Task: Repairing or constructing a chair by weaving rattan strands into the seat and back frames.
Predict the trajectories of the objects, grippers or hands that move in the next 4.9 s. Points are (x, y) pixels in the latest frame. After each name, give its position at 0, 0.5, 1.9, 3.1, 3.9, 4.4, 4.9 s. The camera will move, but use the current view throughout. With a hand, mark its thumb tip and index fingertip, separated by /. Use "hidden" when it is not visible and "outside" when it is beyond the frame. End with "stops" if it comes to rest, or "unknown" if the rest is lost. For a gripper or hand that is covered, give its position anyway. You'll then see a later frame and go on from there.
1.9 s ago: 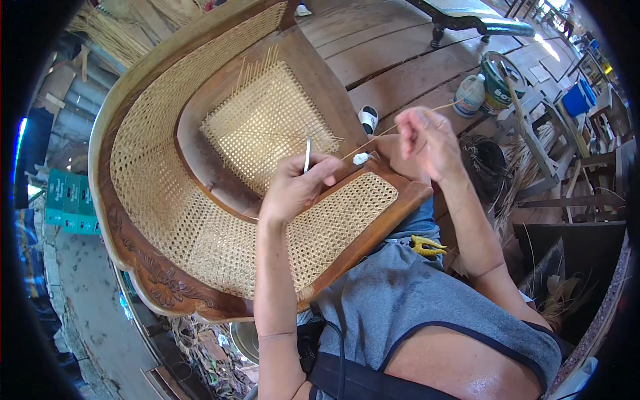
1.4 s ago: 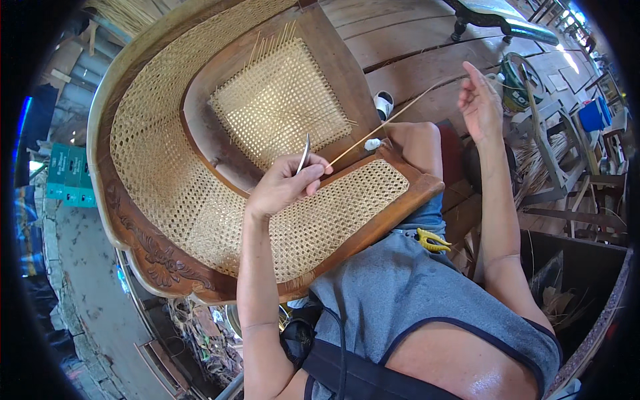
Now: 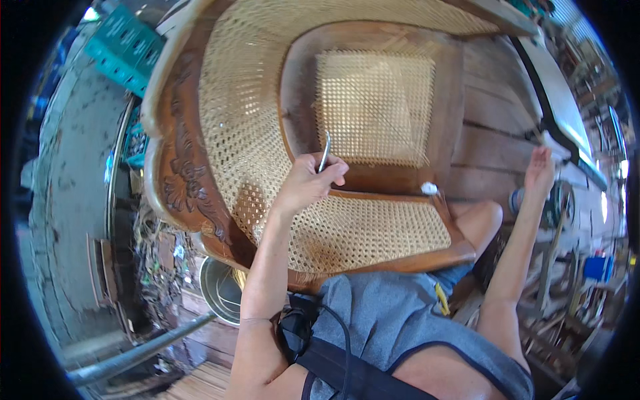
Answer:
slim metal weaving tool: (324, 155) (354, 165) (196, 299) hidden (205, 276) (306, 298) (249, 276)
bundle of rattan strands: (240, 278) (240, 278) (240, 278) (214, 299) (313, 277) (281, 303) (254, 289)
long rattan strand: hidden hidden hidden hidden hidden (415, 229) (385, 210)
left hand: (344, 165)/(344, 171) (366, 170)/(366, 176) (202, 289)/(206, 287) (217, 277)/(225, 280) (213, 275)/(216, 282) (308, 306)/(308, 286) (252, 279)/(250, 267)
right hand: (550, 151)/(546, 150) (488, 102)/(478, 96) (323, 103)/(327, 102) (242, 319)/(233, 309) unknown

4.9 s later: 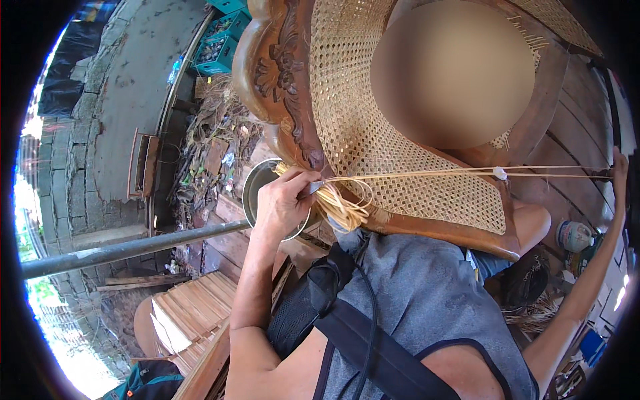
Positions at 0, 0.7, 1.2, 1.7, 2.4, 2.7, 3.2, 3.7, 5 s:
slim metal weaving tool: (313, 187) (317, 212) (295, 195) (398, 181) (584, 161) (586, 172) (548, 98) (540, 83) (479, 53)
bundle of rattan strands: (325, 197) (327, 209) (311, 197) (270, 202) hidden hidden hidden hidden hidden
long rattan strand: (465, 172) (432, 142) (414, 128) (506, 148) (592, 183) (595, 193) (597, 165) (601, 157) (574, 138)
left hand: (314, 192)/(318, 178) (312, 213)/(322, 194) (300, 197)/(294, 191) (253, 205)/(248, 188) (587, 179)/(594, 168) (591, 184)/(589, 176) (556, 128)/(545, 124) (550, 113)/(545, 111) (485, 78)/(473, 78)
right hand: (613, 151)/(614, 154) (361, 190)/(366, 183) (486, 111)/(474, 100) unknown

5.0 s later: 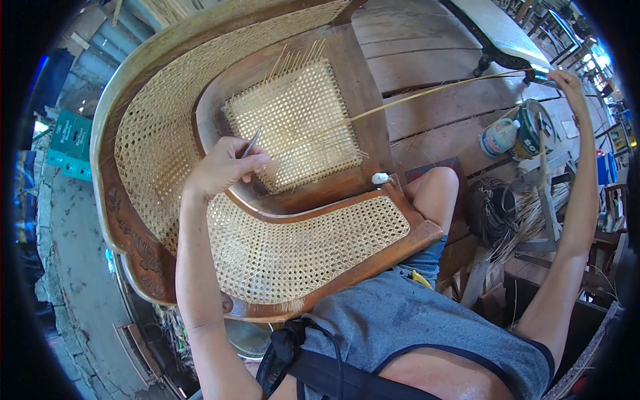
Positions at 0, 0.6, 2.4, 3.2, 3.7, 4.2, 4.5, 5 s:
slim metal weaving tool: (251, 144) (293, 189) (336, 226) (356, 174) (303, 214) (91, 350) (292, 217) (237, 275)
long rattan strand: (395, 102) (377, 146) (390, 176) (378, 165) (396, 135) (310, 161) (330, 200) (374, 156)
small white wad: (380, 178) (377, 180) (421, 137) (404, 153) (440, 93) (430, 81) (364, 168) (435, 93)
left hand: (268, 160)/(264, 165) (309, 193)/(309, 188) (345, 233)/(343, 231) (371, 184)/(368, 167) (314, 214)/(314, 205) (94, 349)/(93, 348) (299, 219)/(300, 190) (259, 268)/(261, 269)
right hand: (548, 72)/(545, 75) (383, 185)/(376, 175) (413, 135)/(417, 130) (402, 149)/(405, 139) (432, 88)/(440, 87) (424, 76)/(430, 71) (361, 173)/(364, 149) (424, 90)/(432, 88)

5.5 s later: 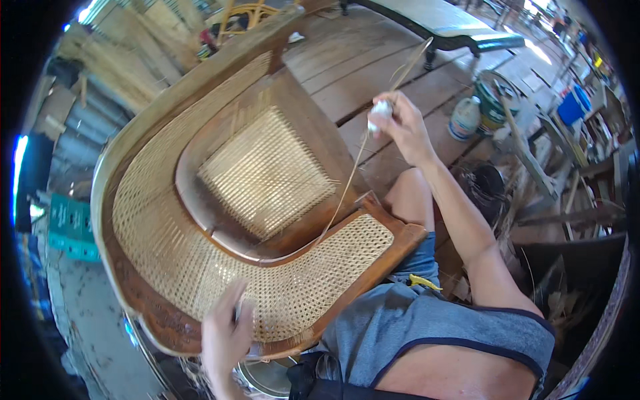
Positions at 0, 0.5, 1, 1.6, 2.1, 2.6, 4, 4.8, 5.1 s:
slim metal weaving tool: (237, 310) (314, 217) (246, 321) (300, 205) (271, 252) (262, 254) (218, 242) (347, 197) (342, 206)
long rattan strand: (350, 180) (344, 188) (327, 199) (324, 184) (300, 210) (283, 216) (318, 169) (397, 175) (403, 175)
small white wad: (379, 115) (365, 141) (383, 90) (328, 160) (349, 171) hidden (361, 192) stops
left hand: (252, 308)/(249, 291) (327, 220)/(328, 229) (264, 323)/(266, 324) (320, 196)/(324, 194) (286, 244)/(289, 242) (278, 245)/(280, 237) (244, 243)/(246, 244) (369, 198)/(373, 200) (366, 212)/(371, 212)
right hand: (370, 115)/(373, 103) (351, 146)/(359, 133) (370, 92)/(379, 84) (325, 162)/(328, 146) (357, 170)/(348, 163) (362, 199)/(356, 197) (407, 96)/(399, 94) (425, 147)/(420, 143) (442, 132)/(438, 130)

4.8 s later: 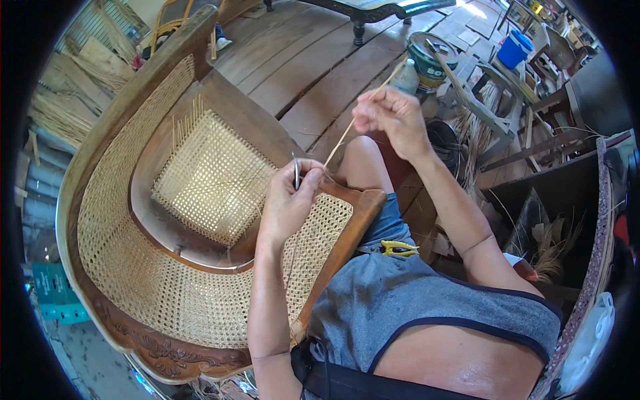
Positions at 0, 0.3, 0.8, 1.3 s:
slim metal weaving tool: (296, 173) (294, 184) (295, 191) (287, 191)
left hand: (318, 169)/(323, 170) (319, 185)/(324, 184) (321, 197)/(326, 190) (318, 190)/(321, 185)
right hand: (363, 106)/(359, 105) (378, 89)/(375, 88) (376, 92)/(372, 93) (376, 200)/(373, 202)

